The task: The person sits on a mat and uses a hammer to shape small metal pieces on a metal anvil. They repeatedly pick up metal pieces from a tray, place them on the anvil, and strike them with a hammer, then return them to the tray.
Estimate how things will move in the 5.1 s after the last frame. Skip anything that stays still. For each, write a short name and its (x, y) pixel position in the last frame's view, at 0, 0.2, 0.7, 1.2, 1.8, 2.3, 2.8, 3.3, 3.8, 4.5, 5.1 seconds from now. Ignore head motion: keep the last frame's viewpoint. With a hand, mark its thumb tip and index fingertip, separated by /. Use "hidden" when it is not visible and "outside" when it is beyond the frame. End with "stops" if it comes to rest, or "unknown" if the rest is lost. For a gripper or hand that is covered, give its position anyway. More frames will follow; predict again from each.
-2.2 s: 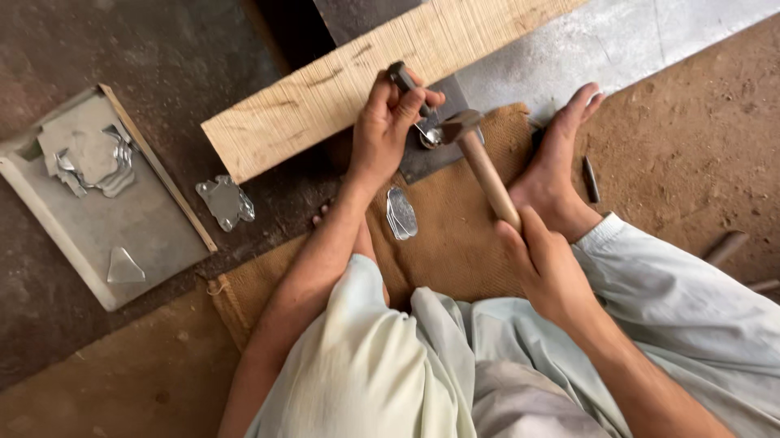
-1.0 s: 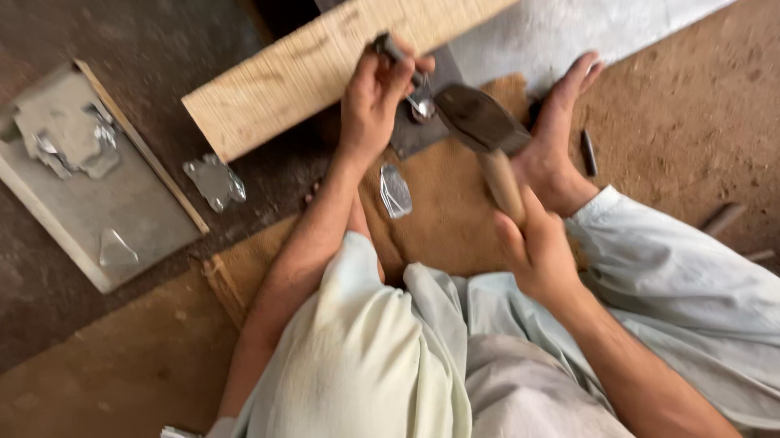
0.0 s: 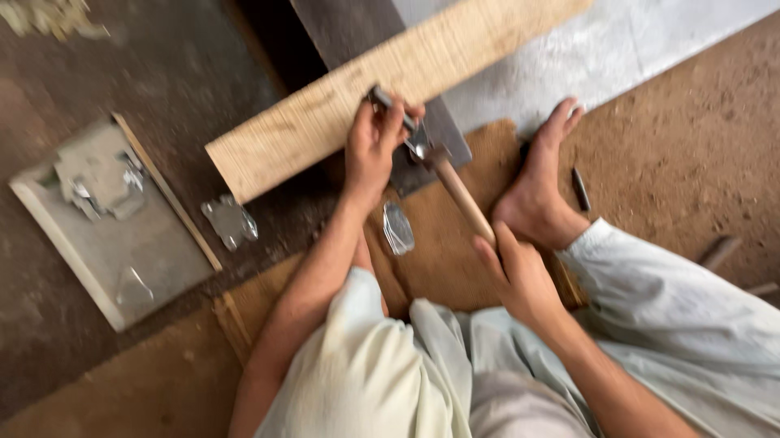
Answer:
wooden-handled hammer: (463, 201) (500, 259) (497, 274) (492, 300) (492, 300) (445, 219) (419, 205) (482, 277) (451, 257) stops
steel punch: (392, 108) (351, 100) (373, 133) (347, 195) (354, 187) (354, 178) (358, 177) (209, 243) (269, 237) (350, 228) (176, 405)
oval metal plate: (417, 139) (417, 139) (417, 139) (397, 104) (379, 181) (384, 179) (382, 174) (234, 221) (226, 218) stops
stack of oval metal blanks: (397, 227) (397, 227) (397, 227) (397, 227) (397, 227) (397, 227) (397, 227) (397, 227) (392, 221) (382, 240) (212, 389)
left hand: (393, 107)/(403, 105) (385, 102)/(387, 100) (389, 108)/(394, 101) (361, 166)/(354, 161) (386, 183)/(386, 183) (385, 175)/(384, 175) (387, 170)/(383, 176) (234, 218)/(228, 224) (310, 215)/(296, 209) (374, 225)/(360, 212) (194, 376)/(188, 381)
right hand: (481, 246)/(497, 253) (499, 293)/(509, 308) (493, 302)/(506, 313) (401, 139)/(414, 126) (464, 246)/(479, 221) (468, 257)/(472, 216) (446, 231)/(444, 191) (487, 293)/(494, 275) (380, 238)/(403, 211) (376, 246)/(372, 234) (411, 246)/(408, 235)

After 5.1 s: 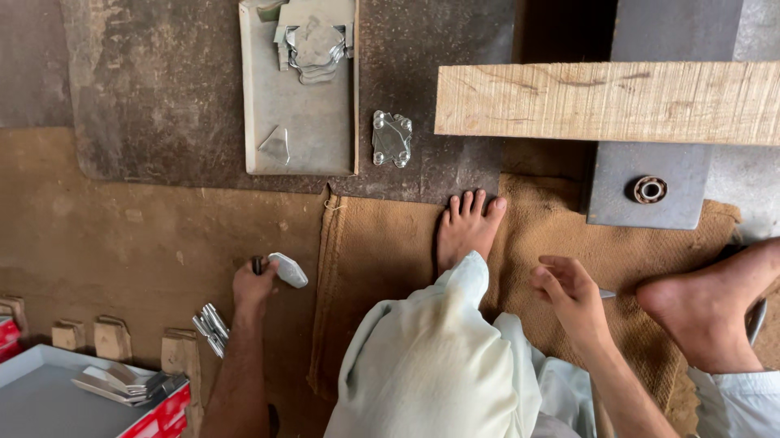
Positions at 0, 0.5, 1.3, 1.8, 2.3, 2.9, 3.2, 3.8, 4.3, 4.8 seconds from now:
steel punch: (258, 265) (270, 233) (297, 160) (462, 238) (497, 230) (497, 236) (507, 233) (543, 240) (558, 221) (593, 190)
stack of triangular metal blanks: (275, 147) (278, 146) (318, 155) (516, 246) (523, 252) (518, 269) (520, 262) (535, 248) stops
triangular metal plate: hidden hidden hidden hidden hidden hidden (565, 263) (590, 261) (617, 260) (675, 214)
left hand: (284, 252)/(274, 252) (279, 149)/(280, 120) (316, 165)/(307, 153) (494, 245)/(501, 208) (522, 256)/(523, 234) (529, 266)/(532, 242) (520, 256)/(523, 229) (569, 274)/(580, 249) (592, 257)/(600, 233) (639, 212)/(621, 198)
right hand: (541, 273)/(541, 259) (521, 270)/(519, 261) (496, 252)/(490, 243) (524, 245)/(522, 232) (513, 271)/(537, 237) (540, 284)/(545, 248) (551, 283)/(567, 251) (570, 292)/(582, 253) (580, 294)/(612, 234) (675, 237)/(679, 224)

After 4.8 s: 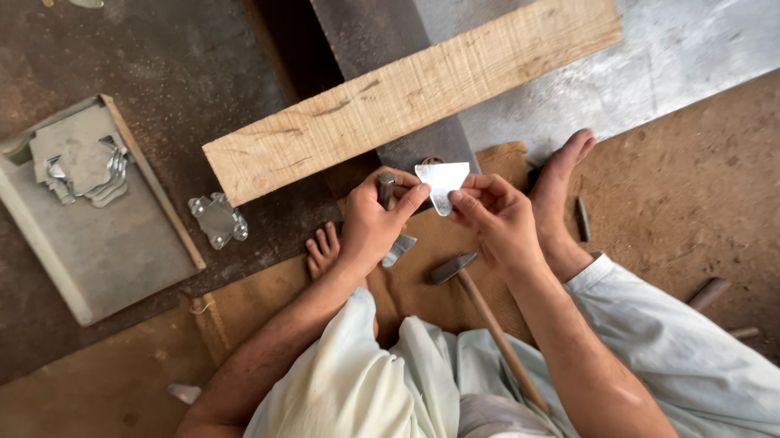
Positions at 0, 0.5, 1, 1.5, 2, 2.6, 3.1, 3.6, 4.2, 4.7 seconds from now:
wooden-handled hammer: (486, 316) (486, 316) (486, 316) (486, 316) (486, 316) (486, 316) (486, 316) (686, 344) (520, 209) (554, 231)
steel punch: (385, 189) (380, 157) (370, 156) (373, 155) (429, 134) (430, 141) (431, 141) (434, 145) (431, 157) (425, 137)
triangular metal plate: (441, 184) (441, 129) (428, 136) (431, 135) (452, 142) (450, 156) stops
left hand: (426, 190)/(411, 184) (420, 150)/(391, 151) (409, 148)/(389, 163) (411, 149)/(390, 164) (440, 146)/(443, 128) (446, 159)/(447, 134) (447, 163)/(448, 141) (449, 167)/(452, 145) (452, 165)/(450, 146) (448, 161)/(446, 141)
right hand: (463, 195)/(464, 182) (458, 140)/(462, 127) (438, 148)/(460, 125) (438, 148)/(459, 127) (440, 148)/(459, 124) (428, 182)/(465, 138) (461, 246)/(498, 210) (597, 380)/(575, 334) (545, 260)/(538, 268) (548, 276)/(537, 263)

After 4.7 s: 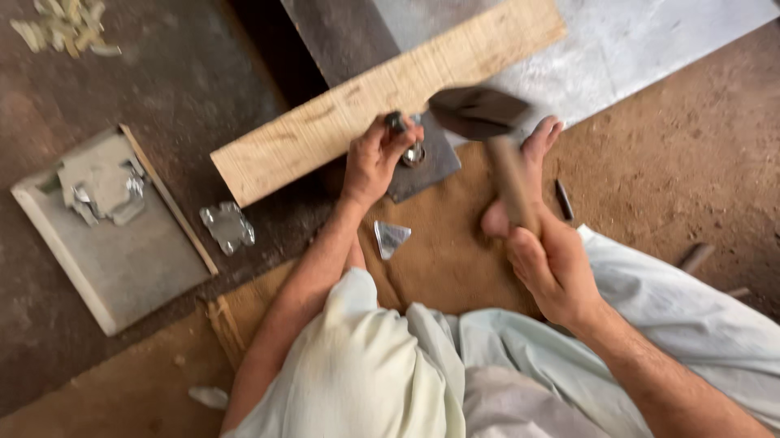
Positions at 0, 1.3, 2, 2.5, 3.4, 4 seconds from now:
wooden-handled hammer: (512, 189) (459, 188) (488, 212) (477, 210) (464, 307) (464, 307)
steel punch: (399, 127) (388, 131) (386, 121) (399, 131) (328, 198) (203, 237)
triangular metal plate: (413, 140) (413, 140) (413, 140) (413, 140) (365, 165) (216, 223)
left hand: (420, 144)/(417, 129) (396, 123)/(398, 112) (390, 127)/(397, 117) (410, 139)/(410, 124) (343, 177)/(337, 173) (232, 219)/(219, 222)
right hand: (513, 229)/(505, 222) (478, 216)/(490, 221) (493, 243)/(499, 248) (488, 240)/(496, 246) (409, 249)/(411, 235) (390, 243)/(391, 232)

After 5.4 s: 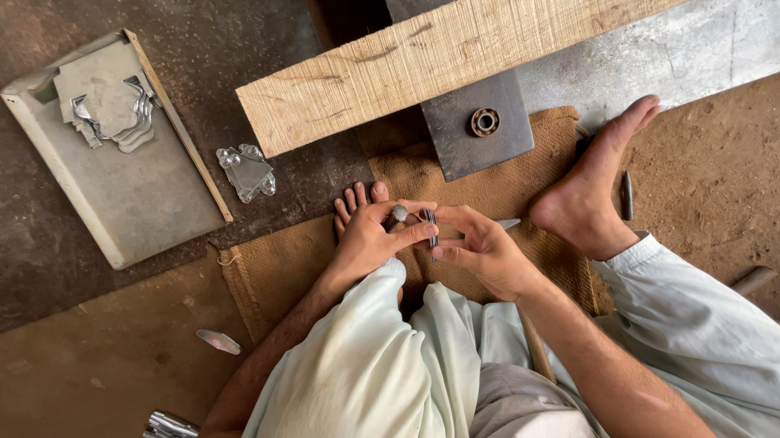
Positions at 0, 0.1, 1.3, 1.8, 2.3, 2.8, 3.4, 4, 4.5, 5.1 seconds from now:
steel punch: (396, 218) (394, 217) (410, 213) (406, 215) (409, 201) (420, 213) (409, 204) (455, 122) (415, 108) (414, 108)
stack of triangular metal blanks: (429, 227) (430, 229) (443, 230) (444, 229) (436, 219) (434, 205) stops
triangular metal plate: hidden hidden hidden hidden (467, 213) (458, 231) (461, 223) (552, 119) (510, 84) (504, 91)
left hand: (431, 234)/(427, 209) (430, 234)/(426, 209) (439, 231)/(433, 207) (439, 234)/(433, 209) (426, 216)/(422, 190) (453, 236)/(454, 209) (450, 234)/(446, 196) (498, 152)/(472, 109) (459, 98)/(431, 106) (454, 103)/(437, 119)
right hand: (439, 252)/(429, 214) (440, 252)/(431, 215) (449, 249)/(451, 213) (447, 248)/(448, 212) (460, 235)/(469, 202) (455, 260)/(452, 214) (456, 263)/(458, 197) (551, 136)/(551, 125) (508, 96)/(513, 84) (497, 101)/(519, 83)

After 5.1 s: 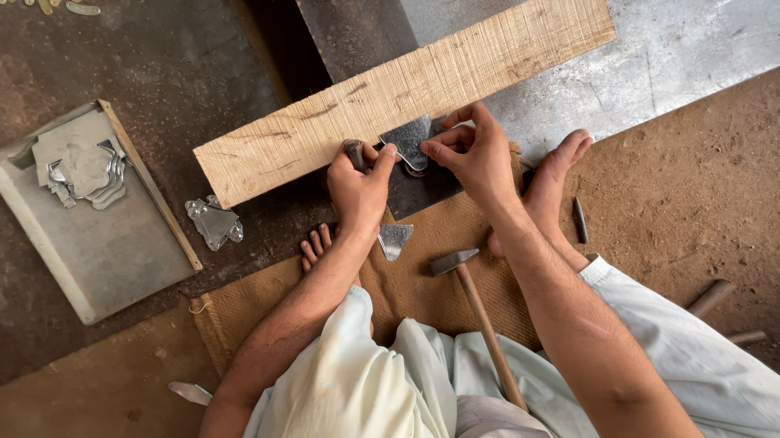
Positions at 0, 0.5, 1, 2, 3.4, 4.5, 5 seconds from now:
wooden-handled hammer: (479, 314) (479, 314) (481, 323) (531, 259) (470, 240) (458, 233) (504, 264)
steel punch: (356, 155) (379, 124) (417, 138) (424, 155) (391, 126) (396, 121) (414, 142)
triangular metal plate: (408, 140) (423, 143) (417, 157) stops
left hand: (393, 148)/(377, 163) (388, 130)/(393, 122) (427, 158)/(432, 141) (436, 172)/(434, 153) (393, 125)/(399, 110) (399, 126)/(406, 111) (426, 156)/(428, 140)
right hand: (431, 143)/(449, 126) (424, 144)/(447, 125) (463, 310)/(482, 312) (538, 288)/(534, 290) (487, 280)/(501, 285) (486, 283)/(498, 292) (508, 294)/(520, 300)

